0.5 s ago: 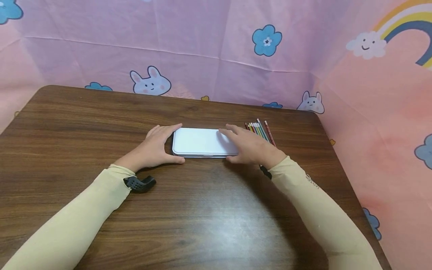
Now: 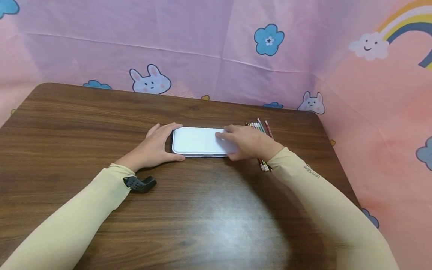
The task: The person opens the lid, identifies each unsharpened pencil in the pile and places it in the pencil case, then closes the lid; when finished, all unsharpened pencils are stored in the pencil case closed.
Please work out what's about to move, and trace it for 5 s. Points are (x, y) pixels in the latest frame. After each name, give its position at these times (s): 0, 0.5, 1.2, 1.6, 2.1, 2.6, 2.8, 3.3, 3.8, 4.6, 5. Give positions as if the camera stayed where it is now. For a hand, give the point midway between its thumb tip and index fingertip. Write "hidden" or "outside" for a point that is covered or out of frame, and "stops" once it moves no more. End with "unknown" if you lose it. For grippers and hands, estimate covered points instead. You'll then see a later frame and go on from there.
white pencil case: (206, 142) (206, 141) (205, 141) (205, 141) (205, 138) (206, 131) stops
red unsharpened pencil: (272, 137) (272, 137) (272, 137) (272, 137) (272, 137) (272, 137) (272, 137) (272, 137) (272, 137) (276, 144) (279, 144)
right hand: (216, 146) (216, 145) (216, 140) (220, 138) (226, 124) (232, 108) (231, 106) (231, 113) (263, 135) (272, 149) (274, 150)

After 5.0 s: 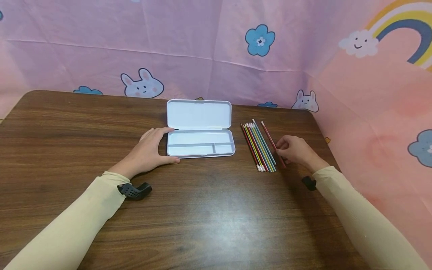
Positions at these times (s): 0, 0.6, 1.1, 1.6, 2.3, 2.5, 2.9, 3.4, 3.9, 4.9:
red unsharpened pencil: (273, 145) (277, 146) (276, 140) (263, 133) (217, 134) (209, 136) (200, 140) stops
right hand: (269, 150) (273, 153) (274, 147) (262, 141) (224, 137) (214, 138) (204, 140) (201, 140) (201, 141) (250, 128)

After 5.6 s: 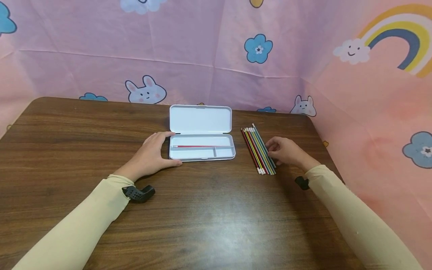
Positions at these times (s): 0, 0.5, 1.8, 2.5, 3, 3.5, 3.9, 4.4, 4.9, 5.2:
green unsharpened pencil: (264, 146) (267, 145) (270, 146) (270, 146) (270, 146) (270, 146) (271, 140) (221, 135) (204, 140) (200, 142)
right hand: (260, 150) (264, 151) (268, 154) (268, 155) (269, 155) (269, 155) (269, 148) (230, 141) (211, 141) (205, 142)

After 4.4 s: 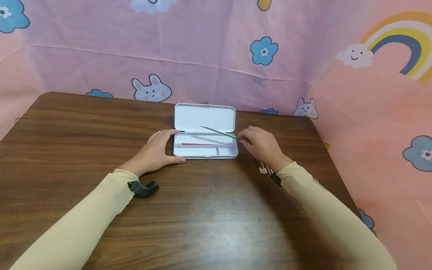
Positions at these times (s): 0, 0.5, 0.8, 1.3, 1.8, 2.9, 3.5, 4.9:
green unsharpened pencil: (225, 134) (208, 139) (204, 141) stops
green unsharpened pencil: (267, 151) (267, 151) (267, 151) (267, 151) (267, 151) (267, 151) (270, 151) (275, 148)
right hand: (233, 140) (214, 140) (209, 141) (208, 142) (228, 134) (262, 154) (265, 154) (273, 155)

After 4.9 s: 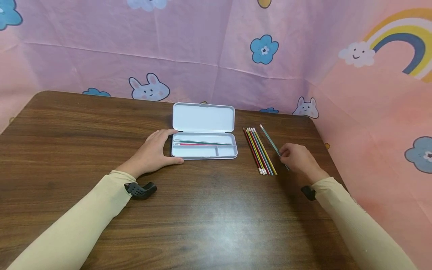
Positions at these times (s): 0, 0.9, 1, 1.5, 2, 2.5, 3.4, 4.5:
green unsharpened pencil: (275, 148) (217, 133) (214, 133) (204, 139) stops
right hand: (273, 155) (224, 138) (221, 137) (210, 138) (208, 141) (208, 140) (263, 145) (262, 157)

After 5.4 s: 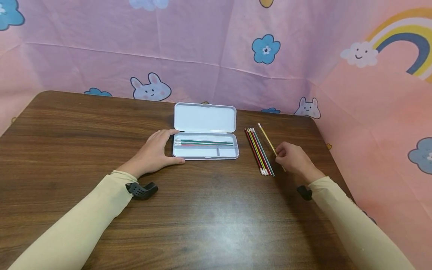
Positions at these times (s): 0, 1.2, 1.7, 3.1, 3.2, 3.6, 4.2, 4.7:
yellow unsharpened pencil: (272, 147) (214, 130) (205, 137) stops
right hand: (270, 155) (221, 137) (212, 139) (218, 138) (225, 138) (257, 139) (260, 154) (259, 154)

